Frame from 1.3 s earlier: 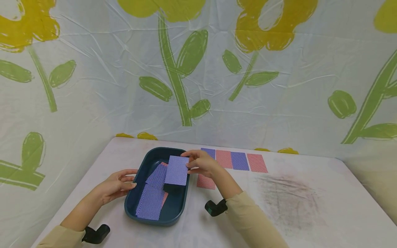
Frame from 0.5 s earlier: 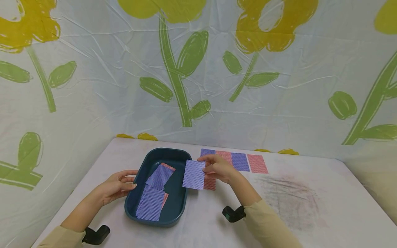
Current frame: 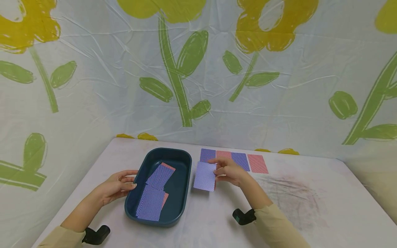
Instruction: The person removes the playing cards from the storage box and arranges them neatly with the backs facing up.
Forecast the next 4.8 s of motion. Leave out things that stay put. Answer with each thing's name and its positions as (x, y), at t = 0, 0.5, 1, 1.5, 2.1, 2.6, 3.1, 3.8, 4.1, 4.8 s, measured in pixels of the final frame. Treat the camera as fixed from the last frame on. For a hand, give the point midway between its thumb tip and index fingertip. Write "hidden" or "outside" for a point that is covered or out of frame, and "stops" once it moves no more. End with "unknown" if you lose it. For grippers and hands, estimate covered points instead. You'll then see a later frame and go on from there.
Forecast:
blue-backed playing card: (205, 176) (216, 180) (223, 183) stops
right hand: (218, 168) (228, 172) (235, 175) (239, 176) (237, 174) (237, 175) (233, 171) (199, 160) (188, 157) (165, 164)

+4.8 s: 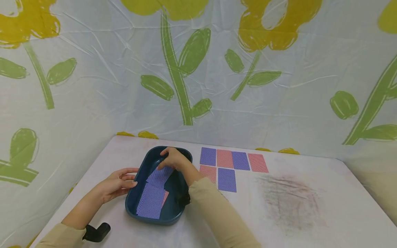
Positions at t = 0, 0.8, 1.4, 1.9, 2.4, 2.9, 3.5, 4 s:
blue-backed playing card: (159, 176) (156, 174) (154, 172) (155, 173) (154, 170) (157, 166) (162, 165) (172, 169)
right hand: (166, 162) (168, 173) (165, 171) (166, 166) (165, 162) (168, 158) (174, 155) (183, 159)

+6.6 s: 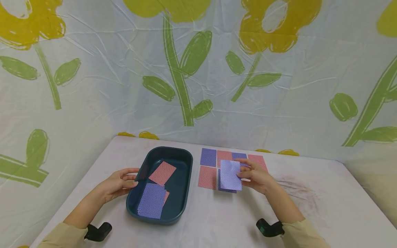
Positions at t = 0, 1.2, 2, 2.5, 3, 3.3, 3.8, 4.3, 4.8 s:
blue-backed playing card: (231, 175) (247, 183) stops
right hand: (242, 166) (258, 177) (258, 178) (257, 178) (253, 173) (240, 165) (217, 156) (200, 153) (188, 154)

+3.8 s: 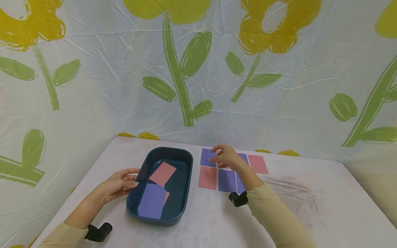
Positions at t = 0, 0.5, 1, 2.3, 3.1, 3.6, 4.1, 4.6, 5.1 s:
right hand: (217, 157) (200, 153) (188, 154) (173, 170) (173, 171) (175, 169) (174, 164) (173, 162) (174, 160)

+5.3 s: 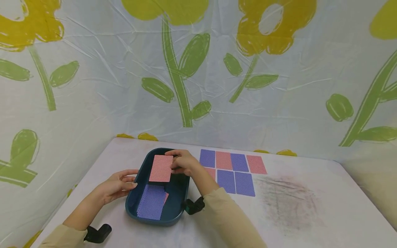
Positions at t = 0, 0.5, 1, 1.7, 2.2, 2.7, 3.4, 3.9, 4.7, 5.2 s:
red-backed playing card: (161, 169) (168, 167) (176, 167) (191, 167) (205, 166) (226, 170) (247, 176) (261, 182) (266, 186) (265, 186)
right hand: (174, 160) (180, 158) (188, 158) (204, 157) (218, 156) (237, 161) (257, 165) (269, 173) (277, 180) (275, 180)

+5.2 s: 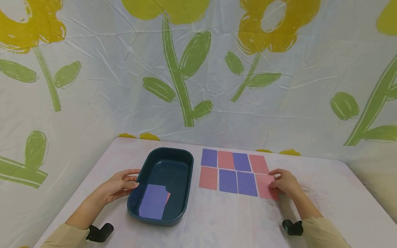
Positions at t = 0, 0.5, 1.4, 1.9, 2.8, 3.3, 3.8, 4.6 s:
blue-backed playing card: (154, 202) (154, 202) (154, 202) (154, 202) (154, 202) (153, 201) (154, 194) (162, 175)
right hand: (277, 180) (273, 176) (222, 156) (194, 158) (164, 170) (162, 189) (166, 185) (173, 165)

